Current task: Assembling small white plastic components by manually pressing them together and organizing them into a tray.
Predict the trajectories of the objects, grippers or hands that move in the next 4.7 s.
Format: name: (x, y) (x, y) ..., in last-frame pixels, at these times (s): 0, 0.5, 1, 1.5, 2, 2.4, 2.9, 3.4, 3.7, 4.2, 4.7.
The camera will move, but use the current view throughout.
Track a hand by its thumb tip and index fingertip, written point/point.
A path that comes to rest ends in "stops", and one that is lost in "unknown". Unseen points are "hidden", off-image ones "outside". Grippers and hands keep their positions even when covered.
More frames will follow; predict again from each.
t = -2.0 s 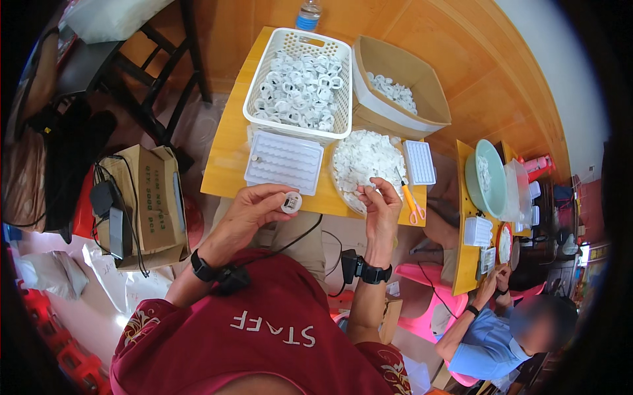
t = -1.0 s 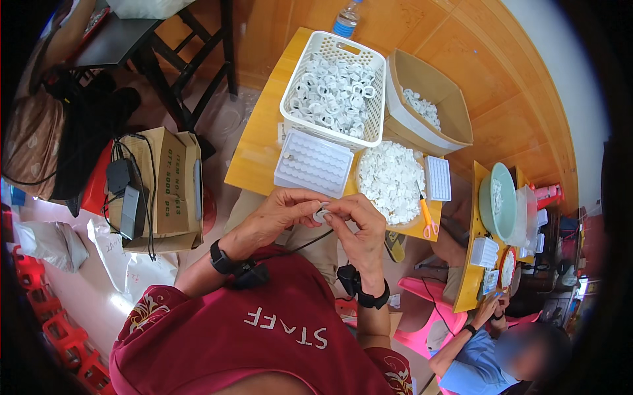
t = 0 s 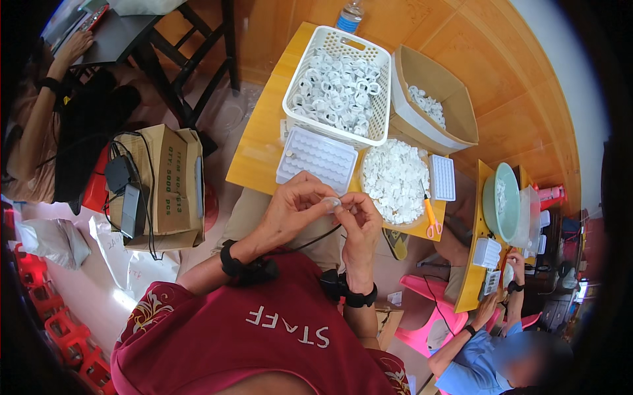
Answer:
white plastic ring housing: (330, 204) (330, 206) (335, 209) (337, 209) (336, 204) (331, 204) (450, 134) hidden hidden hidden hidden
white plastic ring housing: hidden hidden hidden hidden hidden hidden hidden hidden hidden (340, 153) (320, 184)
left hand: (330, 206)/(336, 197) (328, 204)/(332, 200) (323, 211)/(338, 197) (323, 213)/(331, 205) (331, 205)/(339, 199) (323, 206)/(335, 196) (294, 179)/(300, 166) (280, 173)/(286, 168) (276, 176)/(281, 170) (296, 168)/(310, 164) (307, 178)/(320, 171)
right hand: (337, 208)/(341, 201) (332, 209)/(338, 203) (342, 208)/(344, 202) (340, 211)/(341, 206) (344, 210)/(349, 203) (339, 209)/(343, 204) (458, 141)/(458, 139) (379, 109)/(375, 103) (358, 108)/(356, 109) (351, 165)/(350, 155) (333, 202)/(325, 189)

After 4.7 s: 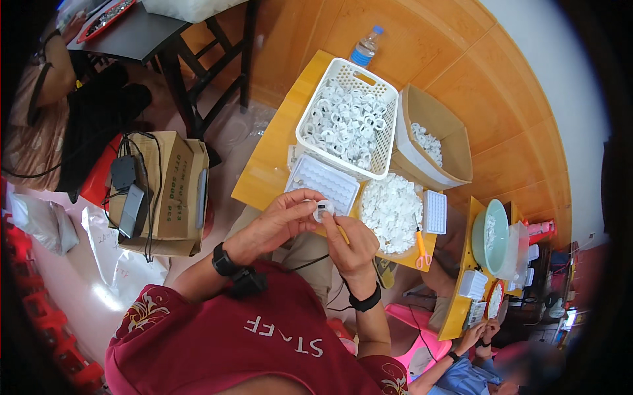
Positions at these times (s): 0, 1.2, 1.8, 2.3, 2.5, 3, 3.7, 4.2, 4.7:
white plastic ring housing: (323, 210) (279, 195) (295, 200) (304, 205) (303, 205) (295, 202) (277, 192) (296, 204) (304, 207)
silver button battery: hidden (300, 182) (298, 198) (304, 204) (303, 205) hidden hidden hidden hidden
silver button battery: hidden hidden (296, 177) (296, 177) (296, 177) (296, 177) (297, 181) (298, 201) (304, 206)
left hand: (312, 204)/(324, 198) (268, 188)/(280, 184) (285, 193)/(296, 190) (294, 200)/(305, 195) (296, 202)/(305, 195) (284, 196)/(295, 192) (265, 187)/(276, 182) (287, 198)/(297, 193) (296, 204)/(305, 198)
right hand: (333, 228)/(328, 215) (305, 186)/(305, 179) (307, 206)/(307, 198) (312, 211)/(315, 203) (311, 210)/(314, 203) (309, 212)/(310, 205) (301, 183)/(301, 176) (307, 209)/(307, 201) (311, 213)/(314, 207)

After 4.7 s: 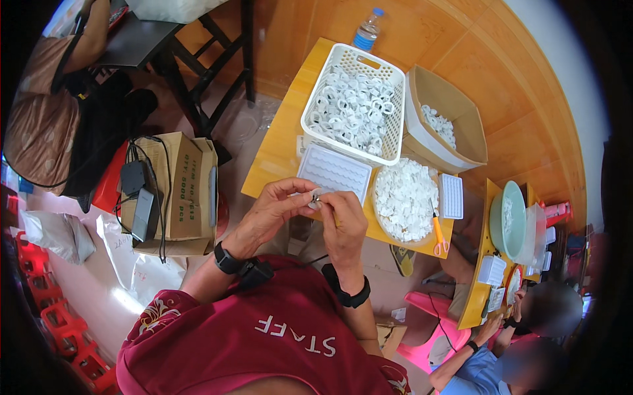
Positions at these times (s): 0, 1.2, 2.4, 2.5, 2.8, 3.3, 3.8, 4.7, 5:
white plastic ring housing: (315, 198) (341, 228) stops
small white plastic cap: hidden hidden (368, 225) (361, 227) (341, 228) (339, 230) (338, 230) hidden hidden
left hand: (307, 196)/(316, 189) (334, 225)/(341, 221) (333, 218)/(341, 215) (333, 218)/(342, 216) (330, 220)/(341, 216) (332, 220)/(342, 217) (334, 221)/(345, 218) (340, 227)/(344, 221) (339, 226)/(341, 223)
right hand: (324, 204)/(326, 198) (374, 214)/(379, 208) (372, 226)/(374, 218) (367, 228)/(369, 220) (347, 233)/(350, 226) (344, 233)/(347, 226) stops

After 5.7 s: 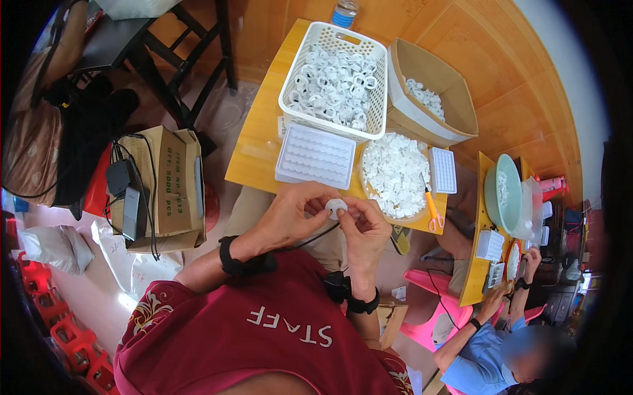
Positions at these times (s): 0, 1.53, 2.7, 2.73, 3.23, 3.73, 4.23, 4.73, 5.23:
white plastic ring housing: (335, 208) (412, 141) hidden hidden hidden hidden hidden hidden hidden
translucent plastic battery tray: (316, 156) (316, 156) (323, 172) (326, 176) (455, 186) (438, 170) (438, 169) (440, 169) (442, 172)
left hand: (331, 212)/(338, 199) (295, 175)/(298, 159) (288, 173)/(289, 140) (291, 175)/(295, 143) (275, 160)/(269, 129) (250, 165)/(245, 145) (240, 171)/(237, 155) (240, 159)/(240, 145) (239, 168)/(241, 155)
right hand: (340, 211)/(346, 197) (421, 149)/(422, 145) (364, 185)/(376, 171) (370, 187)/(385, 171) (467, 199)/(467, 197) (451, 177)/(453, 177) (440, 172)/(453, 164) (451, 182)/(463, 173) (355, 243)/(357, 241)

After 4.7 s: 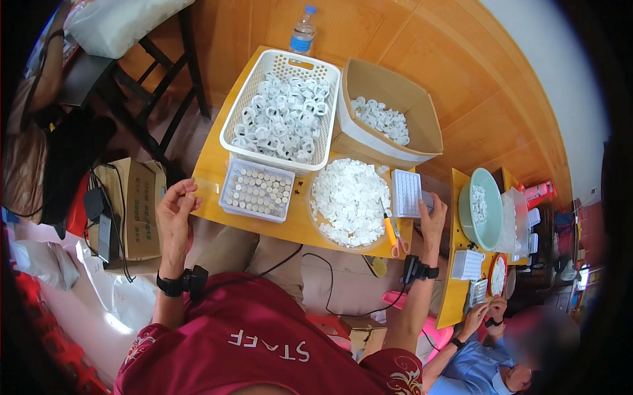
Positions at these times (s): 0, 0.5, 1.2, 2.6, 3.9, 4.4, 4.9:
white plastic ring housing: hidden hidden hidden hidden hidden (308, 145) (247, 199)
left hand: (191, 193)/(191, 180) (188, 202)/(191, 189) (128, 225)/(135, 216) (252, 246)/(251, 233) (155, 191)/(174, 193) (203, 195)/(217, 195) (240, 193)/(256, 185)
right hand: (419, 205)/(433, 194) (309, 273)/(313, 271) (314, 282)/(321, 280) (297, 289)/(301, 292) (317, 159)/(317, 152) (316, 143)/(311, 139) (255, 210)/(252, 202)

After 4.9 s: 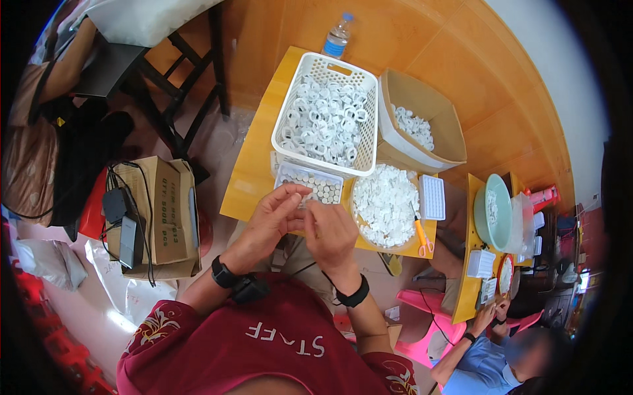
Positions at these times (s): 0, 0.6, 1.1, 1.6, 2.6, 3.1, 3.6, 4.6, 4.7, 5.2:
white plastic ring housing: (304, 202) (298, 207) (301, 227) (302, 227) (288, 221) (297, 223) (300, 230) (307, 247) (306, 243) (301, 234)
silver button battery: hidden hidden hidden hidden (332, 215) (327, 219) (302, 230) hidden hidden hidden
left hand: (297, 197)/(309, 189) (285, 199)/(302, 195) (295, 209)/(304, 212) (299, 225)/(309, 217) (278, 215)/(296, 210) (287, 220)/(302, 209) (294, 226)/(302, 217) (304, 245)/(310, 238) (299, 242)/(307, 236) (295, 230)/(303, 225)
right hand: (311, 213)/(312, 206) (348, 218)/(350, 214) (310, 222)/(312, 213) (312, 232)/(315, 227) (335, 222)/(339, 213) (332, 225)/(333, 218) (309, 232)/(307, 226) (314, 248)/(318, 242) (333, 236)/(335, 231) (329, 220)/(333, 216)

